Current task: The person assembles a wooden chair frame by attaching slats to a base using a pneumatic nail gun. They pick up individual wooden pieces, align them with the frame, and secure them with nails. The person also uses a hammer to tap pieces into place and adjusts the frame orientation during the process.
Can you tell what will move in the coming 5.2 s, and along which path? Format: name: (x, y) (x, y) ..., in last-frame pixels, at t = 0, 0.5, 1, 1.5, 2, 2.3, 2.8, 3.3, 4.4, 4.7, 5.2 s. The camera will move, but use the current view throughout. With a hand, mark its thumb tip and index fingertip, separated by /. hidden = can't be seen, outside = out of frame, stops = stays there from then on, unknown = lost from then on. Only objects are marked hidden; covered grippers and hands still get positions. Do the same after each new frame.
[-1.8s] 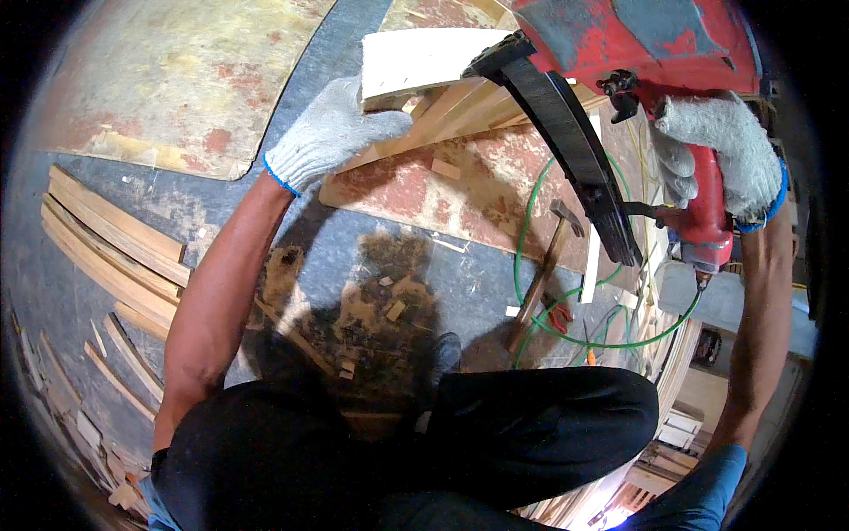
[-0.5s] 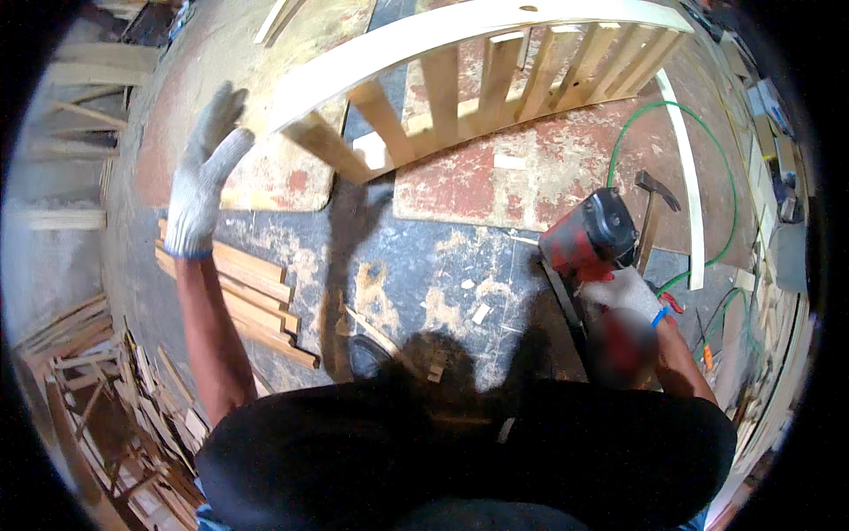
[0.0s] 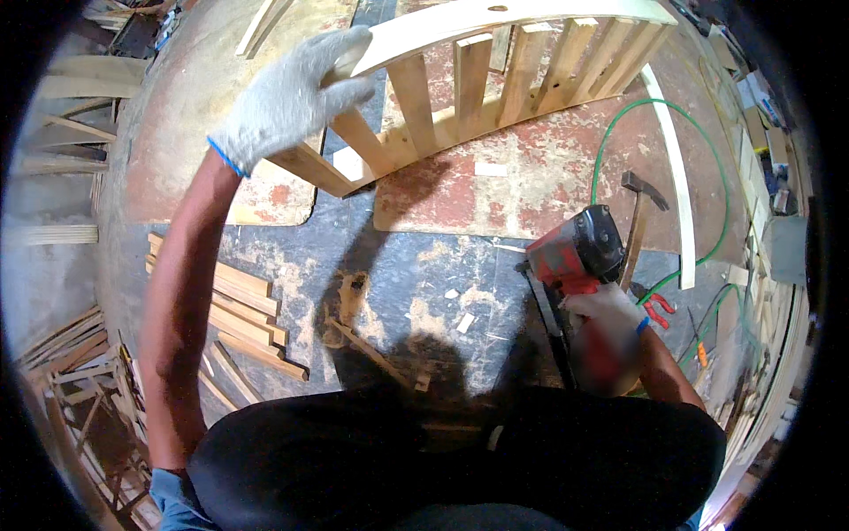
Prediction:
red pneumatic nail gun: (578, 276) (581, 281) (577, 284) (577, 278) (596, 229) (651, 123) (650, 18) outside outside outside (562, 9)
curved slatted wooden chair frame: (464, 82) (468, 78) (465, 81) (462, 78) (473, 75) (461, 80) (466, 87) (452, 92) (449, 95) (446, 97) (436, 105)
left hand: (363, 81)/(358, 40) (432, 40)/(421, 46) (431, 41)/(439, 46) (457, 43)/(463, 51) (454, 42)/(463, 52) (448, 42)/(450, 48) (461, 48)/(464, 51) (432, 50)/(442, 53) (439, 42)/(432, 34) (437, 48)/(442, 45) (440, 71)/(435, 67)
right hand: (568, 310)/(569, 301) (568, 305)/(561, 296) (570, 311)/(565, 318) (568, 313)/(565, 320) (596, 276)/(600, 285) (664, 187)/(657, 154) (716, 49)/(684, 58) outside/(618, 19) outside/(593, 21) outside/(563, 8) (580, 53)/(605, 73)

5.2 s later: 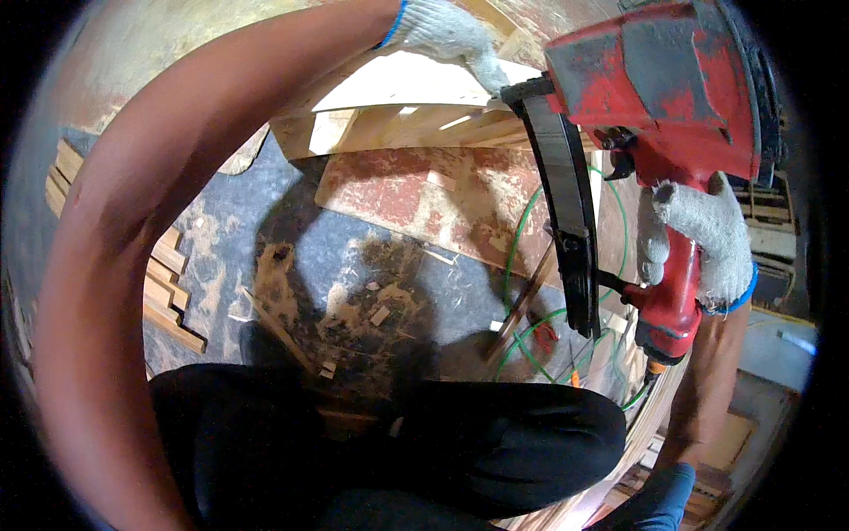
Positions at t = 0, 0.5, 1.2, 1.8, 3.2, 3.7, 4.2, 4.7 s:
red pneumatic nail gun: (657, 153) (612, 274) (580, 275) (693, 198) (691, 156) (689, 147) (687, 176) (559, 310)
curved slatted wooden chair frame: (444, 109) (505, 119) (517, 135) (480, 122) (498, 118) (489, 118) (486, 122) (491, 109)
left hand: (477, 88)/(466, 78) (536, 67)/(521, 48) (523, 99)/(560, 69) (530, 111)/(556, 66) (573, 34)/(559, 51) (552, 71)/(555, 64) (547, 95)/(579, 71) (441, 64)/(490, 21)
right hand: (655, 194)/(647, 199) (589, 307)/(587, 297) (561, 296)/(557, 308) (691, 207)/(677, 223) (694, 170)/(690, 204) (703, 158)/(697, 183) (680, 207)/(683, 235) (542, 344)/(543, 322)

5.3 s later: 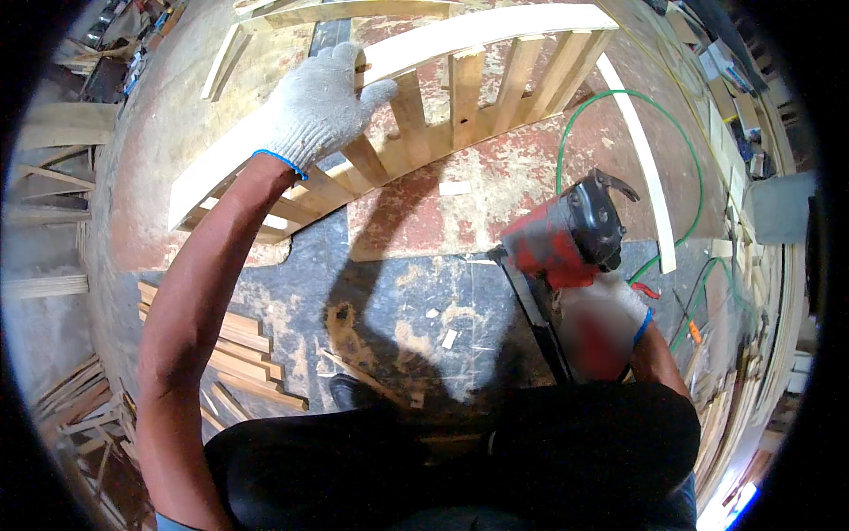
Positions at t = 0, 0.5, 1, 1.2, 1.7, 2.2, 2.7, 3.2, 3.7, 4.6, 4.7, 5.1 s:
red pneumatic nail gun: (568, 263) (591, 75) (523, 11) (530, 12) outside outside (646, 177) (607, 230) (607, 157) (549, 12) (541, 7) outside
curved slatted wooden chair frame: (391, 117) (367, 138) (359, 131) (359, 133) (360, 136) (363, 137) (353, 136) (385, 126) (363, 137) (347, 141) stops
left hand: (386, 86)/(353, 70) (393, 86)/(361, 76) (399, 88)/(362, 77) (404, 89)/(367, 75) (404, 92)/(370, 74) (405, 99)/(373, 79) (337, 115)/(318, 89) (398, 88)/(360, 58) (405, 86)/(361, 77) (416, 83)/(372, 71) (416, 86)/(372, 72) (419, 98)/(376, 73)
right hand: (563, 295)/(559, 292) (623, 99)/(623, 131) (532, 7)/(558, 47) (535, 13)/(537, 34) outside/(505, 12) outside/(511, 25) (648, 213)/(641, 219) (603, 268)/(603, 269) (608, 193)/(600, 184) (550, 14)/(567, 43) (547, 8)/(563, 32) outside/(586, 38)

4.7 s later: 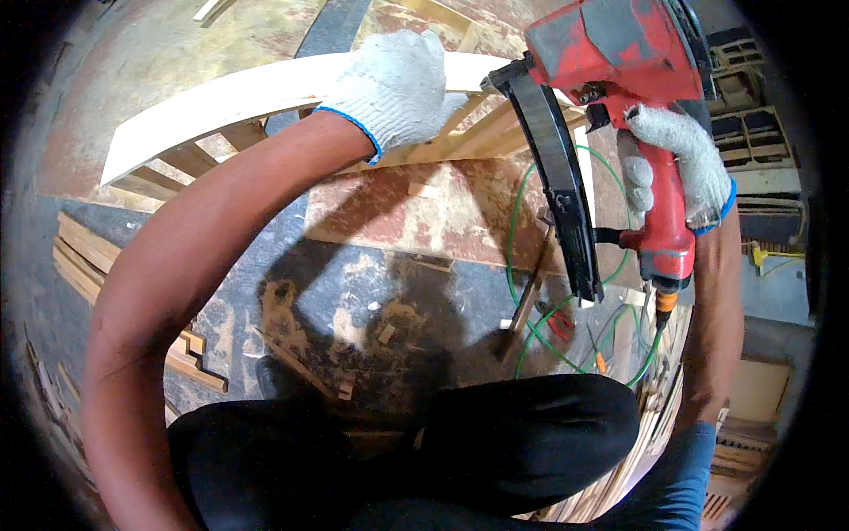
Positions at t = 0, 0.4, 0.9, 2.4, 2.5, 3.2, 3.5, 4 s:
red pneumatic nail gun: (624, 104) (624, 94) (617, 107) (647, 175) (649, 169) (645, 120) (643, 106) (638, 107)
left hand: (457, 94)/(420, 61) (455, 105)/(426, 65) (445, 104)/(421, 61) (493, 97)/(471, 55) (495, 97)/(472, 57) (499, 98)/(476, 64) (498, 99)/(474, 63) (487, 102)/(471, 68)
right hand: (631, 111)/(624, 126) (630, 102)/(639, 139) (616, 116)/(617, 137) (650, 188)/(637, 202) (654, 178)/(640, 191) (648, 125)/(647, 147) (641, 101)/(643, 137) (640, 100)/(644, 144)

